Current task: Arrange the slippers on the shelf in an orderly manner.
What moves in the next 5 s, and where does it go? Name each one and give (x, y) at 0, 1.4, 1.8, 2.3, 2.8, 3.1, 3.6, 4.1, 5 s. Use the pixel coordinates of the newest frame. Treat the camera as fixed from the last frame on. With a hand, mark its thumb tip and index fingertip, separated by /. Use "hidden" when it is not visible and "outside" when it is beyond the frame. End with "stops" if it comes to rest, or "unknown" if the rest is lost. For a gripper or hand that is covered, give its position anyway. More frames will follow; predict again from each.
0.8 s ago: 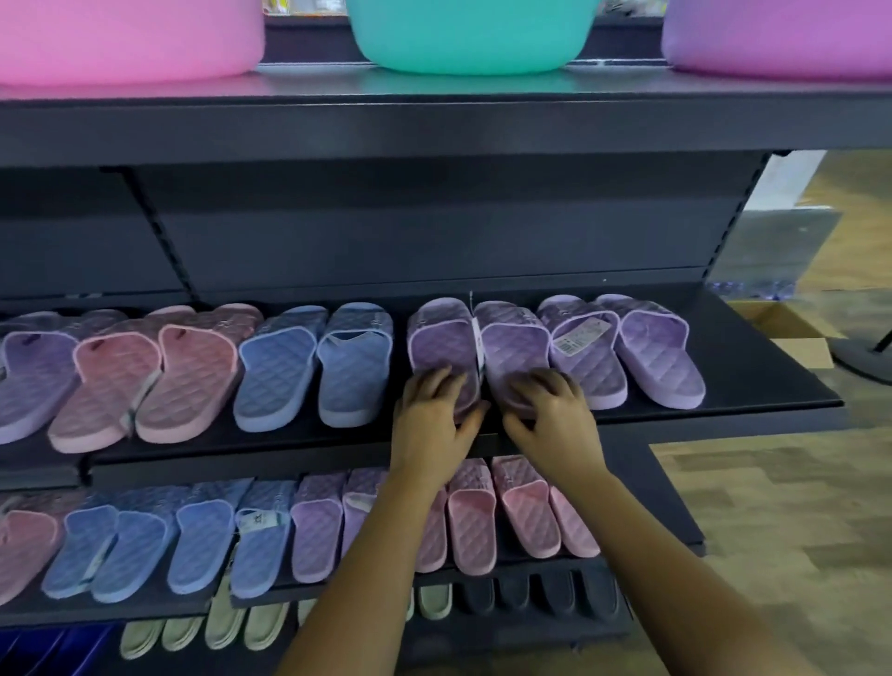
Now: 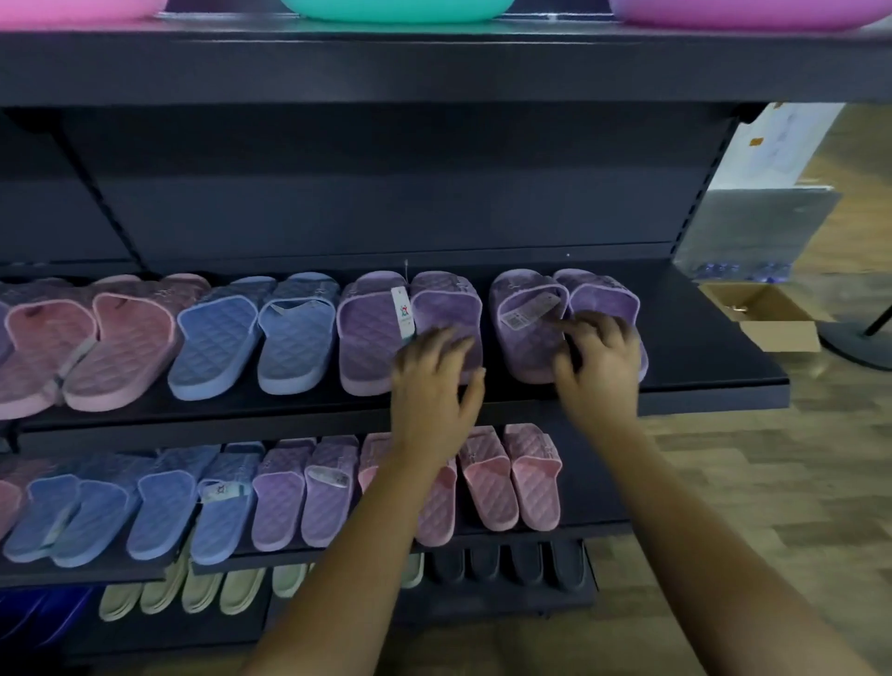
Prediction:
purple quilted slipper: (447, 323) (481, 311) hidden hidden hidden hidden hidden hidden hidden
pink quilted slipper: (438, 502) (433, 479) (433, 471) stops
pink quilted slipper: (535, 475) (535, 475) (535, 475) (532, 466) (527, 457) (530, 463) (530, 463) (530, 463) hidden
purple quilted slipper: (280, 495) (280, 495) (280, 495) (280, 495) (280, 495) (280, 495) (288, 482) (288, 476) (302, 461)
purple slipper with label: (328, 491) (328, 491) (328, 491) (328, 491) (328, 491) (332, 479) (337, 479) (318, 475) (287, 481)
blue quilted slipper: (167, 502) (167, 502) (167, 502) (167, 502) (167, 502) (167, 502) (167, 502) (167, 502) (175, 483)
left hand: (477, 369)/(467, 343) (408, 529)/(395, 504) (398, 531)/(395, 499) (508, 529)/(495, 496) (494, 511)/(485, 487) (370, 517)/(366, 499) (277, 545)/(282, 524) (259, 534)/(264, 514) (168, 538)/(169, 515)
right hand: (563, 348)/(560, 330) (422, 547)/(432, 505) (422, 535)/(430, 492) (529, 498)/(543, 480) (518, 493)/(533, 472) (412, 508)/(411, 492) (325, 546)/(323, 524) (293, 534)/(298, 518) (213, 549)/(224, 526)

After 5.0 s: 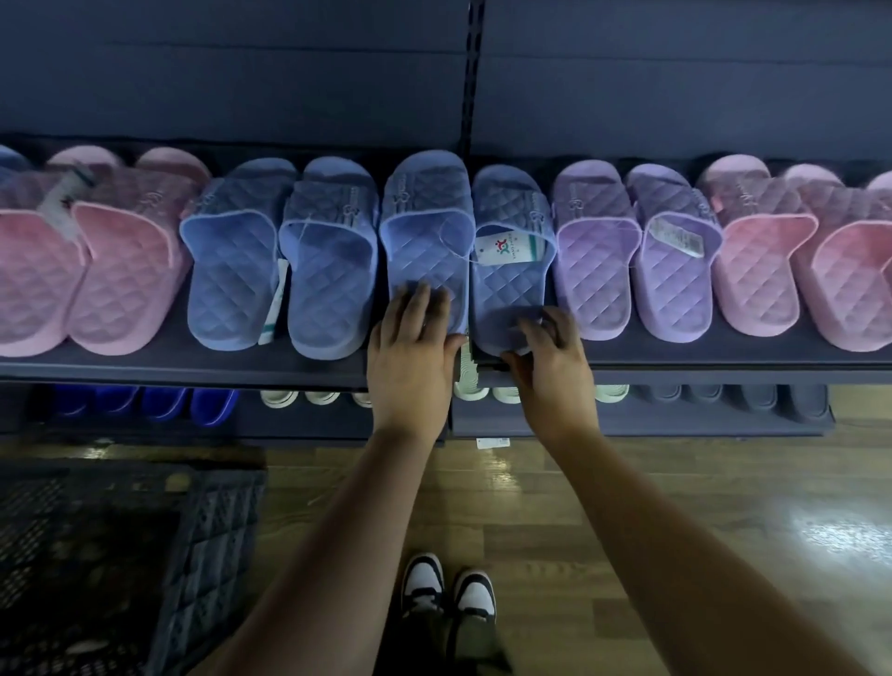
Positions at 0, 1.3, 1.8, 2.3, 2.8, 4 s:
blue quilted slipper: (426, 244) (445, 246) stops
blue slipper with tag: (510, 258) (337, 262) (337, 262) (337, 262) hidden hidden
pink quilted slipper: (35, 258) (24, 244) (22, 239) (44, 242) stops
left hand: (455, 333)/(435, 296) (25, 347)/(21, 306) outside outside outside outside
right hand: (511, 354)/(520, 320) (99, 353)/(100, 318) (81, 347)/(93, 310) outside outside outside

